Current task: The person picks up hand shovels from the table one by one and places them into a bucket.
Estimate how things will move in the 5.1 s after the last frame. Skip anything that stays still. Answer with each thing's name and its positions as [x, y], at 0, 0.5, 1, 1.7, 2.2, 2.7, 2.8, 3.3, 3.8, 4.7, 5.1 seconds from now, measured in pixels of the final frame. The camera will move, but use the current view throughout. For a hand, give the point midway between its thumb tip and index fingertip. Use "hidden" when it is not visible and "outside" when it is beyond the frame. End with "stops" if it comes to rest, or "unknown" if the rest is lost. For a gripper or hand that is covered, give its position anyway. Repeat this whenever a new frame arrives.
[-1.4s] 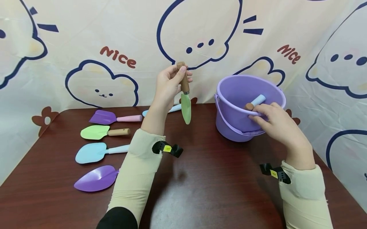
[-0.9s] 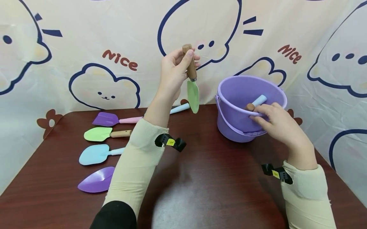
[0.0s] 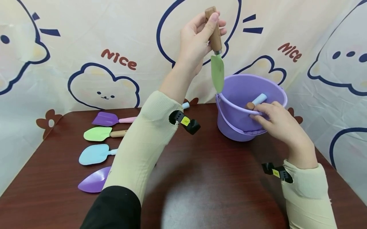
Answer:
narrow green trowel with wooden handle: [217, 52] [234, 51] [233, 73] [230, 88] [233, 91] [230, 81] [231, 82] [230, 90] [234, 96] [241, 105] [241, 105]
left hand: [214, 14] [229, 13] [231, 38] [233, 65] [235, 76] [232, 82] [233, 83] [233, 91] [235, 91] [192, 85] [176, 92]

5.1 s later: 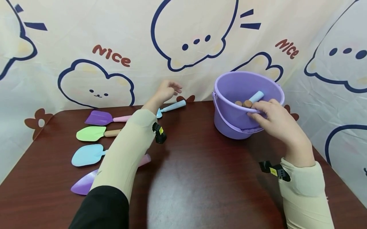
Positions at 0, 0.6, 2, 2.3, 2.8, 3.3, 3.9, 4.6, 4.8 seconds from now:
small light blue trowel: [165, 110] [165, 110] [161, 110] [162, 110] [165, 110] [172, 113] [173, 112] [174, 109] [175, 108]
left hand: [172, 90] [168, 94] [177, 110] [178, 112] [179, 113] [181, 110] [182, 104] [180, 96] [180, 95]

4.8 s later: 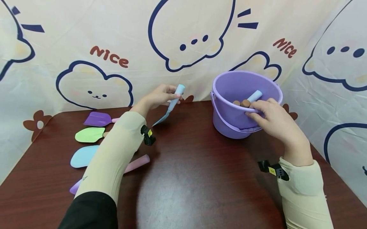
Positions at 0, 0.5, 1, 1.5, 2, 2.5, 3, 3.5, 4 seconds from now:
small light blue trowel: [170, 108] [170, 103] [170, 96] [171, 85] [174, 75] [181, 65] [193, 58] [203, 50] [212, 50]
left hand: [178, 95] [176, 88] [174, 80] [172, 68] [175, 58] [182, 46] [192, 35] [203, 28] [212, 25]

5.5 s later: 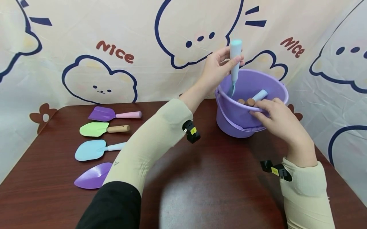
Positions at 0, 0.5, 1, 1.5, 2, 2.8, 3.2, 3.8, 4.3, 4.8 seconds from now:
small light blue trowel: [235, 70] [231, 79] [231, 86] [232, 88] [231, 89] stops
left hand: [238, 52] [234, 67] [233, 80] [233, 88] [232, 89] [223, 84] [199, 100] [162, 123] [152, 133] [153, 140]

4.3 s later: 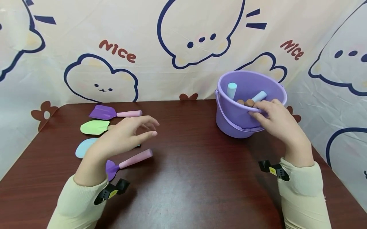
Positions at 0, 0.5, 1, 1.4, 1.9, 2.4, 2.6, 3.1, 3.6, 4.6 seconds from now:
left hand: [153, 131] [154, 139] [155, 144] [153, 151] [147, 160] [145, 158] [145, 158] [145, 157] [144, 155] [138, 145]

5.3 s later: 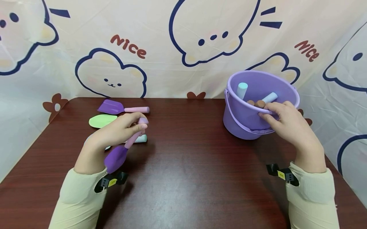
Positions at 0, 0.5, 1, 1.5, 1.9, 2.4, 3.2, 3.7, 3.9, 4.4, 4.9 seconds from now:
pointed purple trowel with pink handle: [123, 151] [128, 145] [135, 137] [147, 126] [152, 118] [162, 103] [178, 68] [188, 50] [198, 45] [216, 45] [234, 52]
left hand: [140, 129] [143, 120] [143, 112] [142, 99] [138, 90] [144, 76] [149, 37] [154, 18] [165, 14] [187, 14] [210, 20]

